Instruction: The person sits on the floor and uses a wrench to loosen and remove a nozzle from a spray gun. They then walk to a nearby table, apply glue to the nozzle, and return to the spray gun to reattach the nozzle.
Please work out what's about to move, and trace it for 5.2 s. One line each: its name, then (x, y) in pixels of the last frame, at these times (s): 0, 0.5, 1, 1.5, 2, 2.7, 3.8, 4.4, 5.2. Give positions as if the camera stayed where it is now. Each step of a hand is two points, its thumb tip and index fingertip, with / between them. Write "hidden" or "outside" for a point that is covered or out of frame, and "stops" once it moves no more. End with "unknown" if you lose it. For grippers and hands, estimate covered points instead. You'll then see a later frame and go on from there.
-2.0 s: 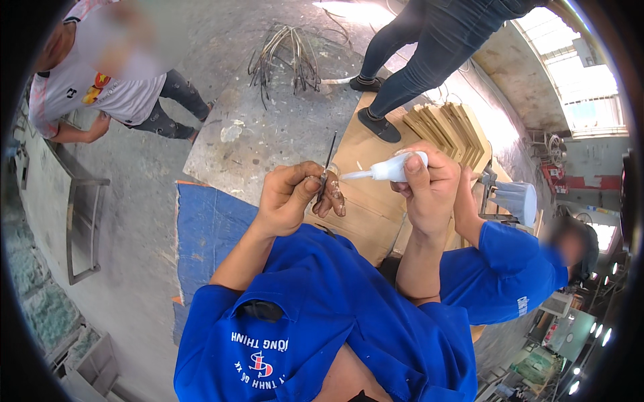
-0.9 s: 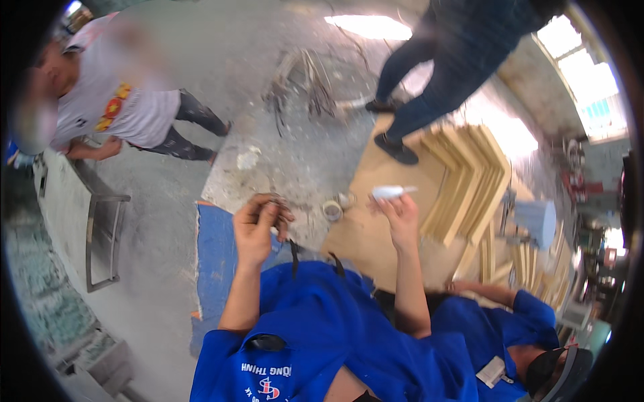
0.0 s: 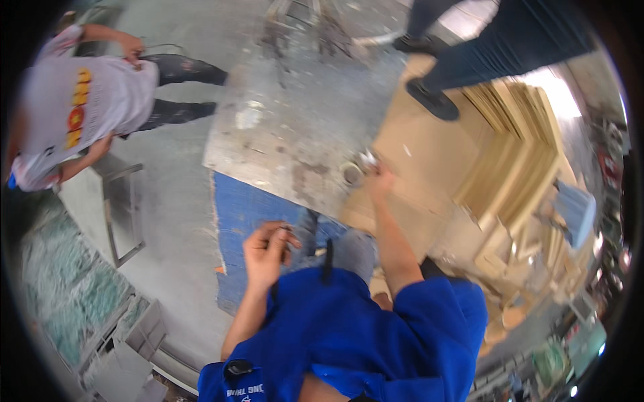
thin metal needle tool: (286, 230) (292, 224) (295, 196) (344, 188) (361, 212) (387, 253) (136, 320) (133, 305) (128, 329)
white glue bottle: (368, 159) (380, 164) (444, 187) (569, 237) (578, 228) hidden hidden hidden hidden
roll of tape: (351, 174) (351, 174) (351, 174) (554, 200) (573, 207) hidden hidden hidden hidden
small round cup: (364, 161) (364, 161) (451, 187) (576, 234) hidden hidden hidden hidden hidden
left hand: (283, 229)/(290, 226) (292, 227)/(300, 224) (294, 201)/(301, 199) (350, 193)/(346, 179) (411, 229)/(404, 216) (394, 261)/(389, 247) (142, 326)/(140, 322) (131, 302)/(134, 301) (128, 328)/(129, 327)
right hand: (374, 165)/(376, 166) (383, 173)/(384, 171) (452, 194)/(450, 194) (567, 246)/(562, 241) (577, 233)/(574, 233) (550, 198)/(548, 197) (177, 203)/(188, 210) (141, 200)/(145, 200) (139, 240)/(144, 239)

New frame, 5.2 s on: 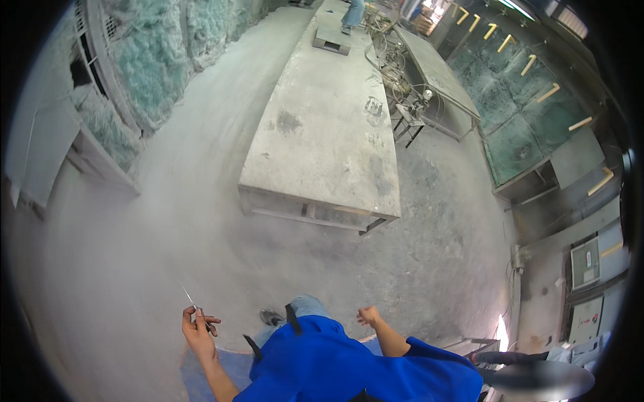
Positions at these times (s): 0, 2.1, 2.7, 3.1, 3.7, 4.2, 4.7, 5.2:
thin metal needle tool: (193, 305) (232, 15) outside outside outside stops
left hand: (199, 310)/(200, 310) (232, 16)/(232, 18) outside outside/(284, 0) outside stops
right hand: (357, 310)/(356, 314) outside outside outside outside stops

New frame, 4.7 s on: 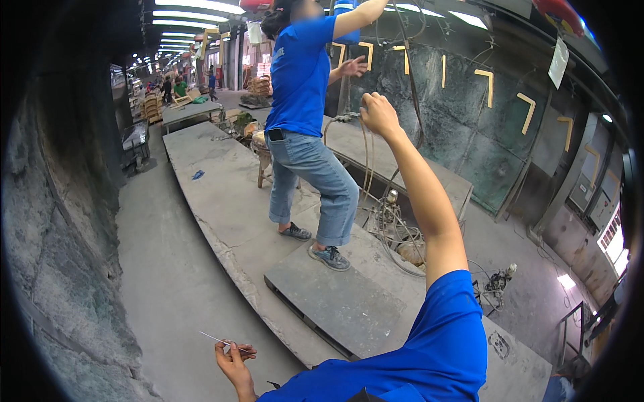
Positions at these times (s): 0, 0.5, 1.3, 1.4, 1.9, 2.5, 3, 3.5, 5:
thin metal needle tool: (221, 342) (226, 340) (231, 338) (231, 339) (227, 340) (207, 343) (178, 365) hidden (173, 376)
grey spray gun with hoses: (360, 115) (360, 113) (350, 112) (351, 110) (354, 126) (358, 242) (295, 280) (243, 371) (226, 357)
left hand: (231, 343)/(229, 342) (235, 343)/(233, 342) (238, 343)/(239, 342) (237, 343)/(239, 341) (229, 343)/(233, 342) (214, 348)/(219, 347) (185, 367)/(189, 367) (174, 385)/(174, 384) (178, 378)/(176, 377)
right hand: (363, 110)/(366, 104) (361, 106)/(363, 97) (353, 102)/(348, 85) (355, 101)/(351, 81) (354, 119)/(356, 108) (357, 249)/(360, 250) (303, 301)/(304, 275) (256, 383)/(240, 363) (230, 360)/(219, 358)

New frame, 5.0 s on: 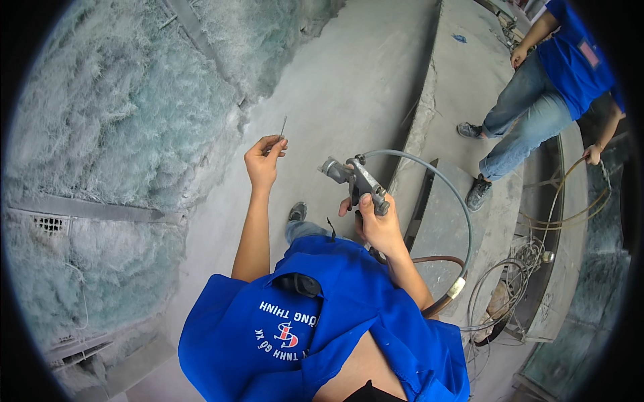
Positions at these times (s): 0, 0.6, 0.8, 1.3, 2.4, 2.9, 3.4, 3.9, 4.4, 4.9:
thin metal needle tool: (281, 135) (285, 133) (284, 134) (279, 127) (297, 135) (292, 130) (301, 131) (313, 136) stops
grey spray gun with hoses: (359, 181) (360, 183) (365, 186) (369, 194) (373, 188) (363, 189) (366, 191) stops
left hand: (283, 141)/(281, 138) (287, 139)/(287, 133) (285, 140)/(288, 134) (282, 136)/(289, 131) (306, 150)/(295, 148) (295, 142)/(295, 144) (307, 143)/(300, 146) (313, 142)/(304, 148) (314, 146)/(303, 151) (313, 145)/(309, 145)
right hand: (361, 190)/(348, 172) (369, 198)/(350, 171) (375, 206)/(353, 176) (379, 217)/(358, 180) (382, 206)/(361, 177) (358, 205)/(357, 174) (359, 203)/(357, 172) (372, 209)/(368, 181) (370, 212)/(366, 180) (359, 213)/(366, 179)

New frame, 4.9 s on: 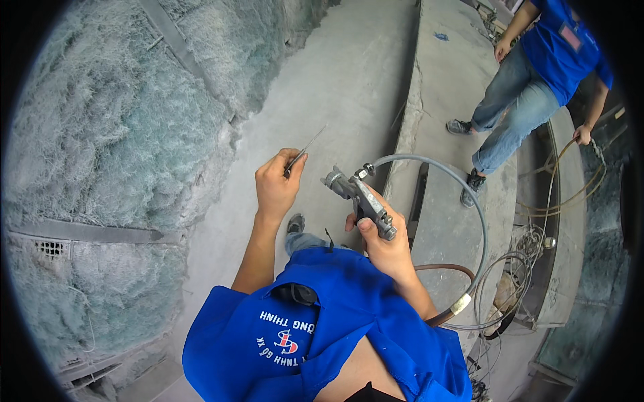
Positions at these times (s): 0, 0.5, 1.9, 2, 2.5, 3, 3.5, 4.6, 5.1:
grey spray gun with hoses: (361, 198) (366, 196) (377, 181) (379, 182) (382, 184) (374, 185) (369, 184) stops
left hand: (302, 156)/(298, 157) (301, 154)/(302, 155) (304, 156)/(315, 161) (304, 156)/(318, 162) (304, 156)/(320, 164) (307, 160)/(318, 164) (314, 162)/(316, 164) (314, 158)/(318, 160) (318, 162)/(321, 160)
right hand: (352, 219)/(356, 185) (362, 213)/(357, 185) (390, 190)/(362, 177) (394, 191)/(364, 177) (396, 193)/(365, 180) (381, 198)/(362, 179) (368, 194)/(354, 178) stops

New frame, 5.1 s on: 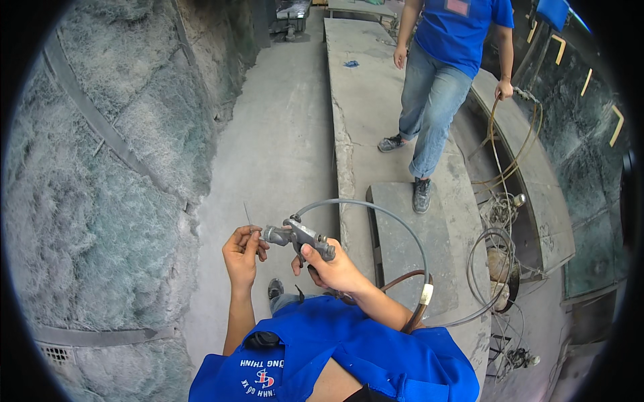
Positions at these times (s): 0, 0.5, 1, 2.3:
left hand: (257, 232)/(259, 230) (246, 233)/(253, 235) (237, 234)/(248, 239) (244, 233)/(251, 238)
right hand: (301, 244)/(290, 249) (300, 247)/(287, 241) (297, 254)/(285, 249) (300, 251)/(286, 237)

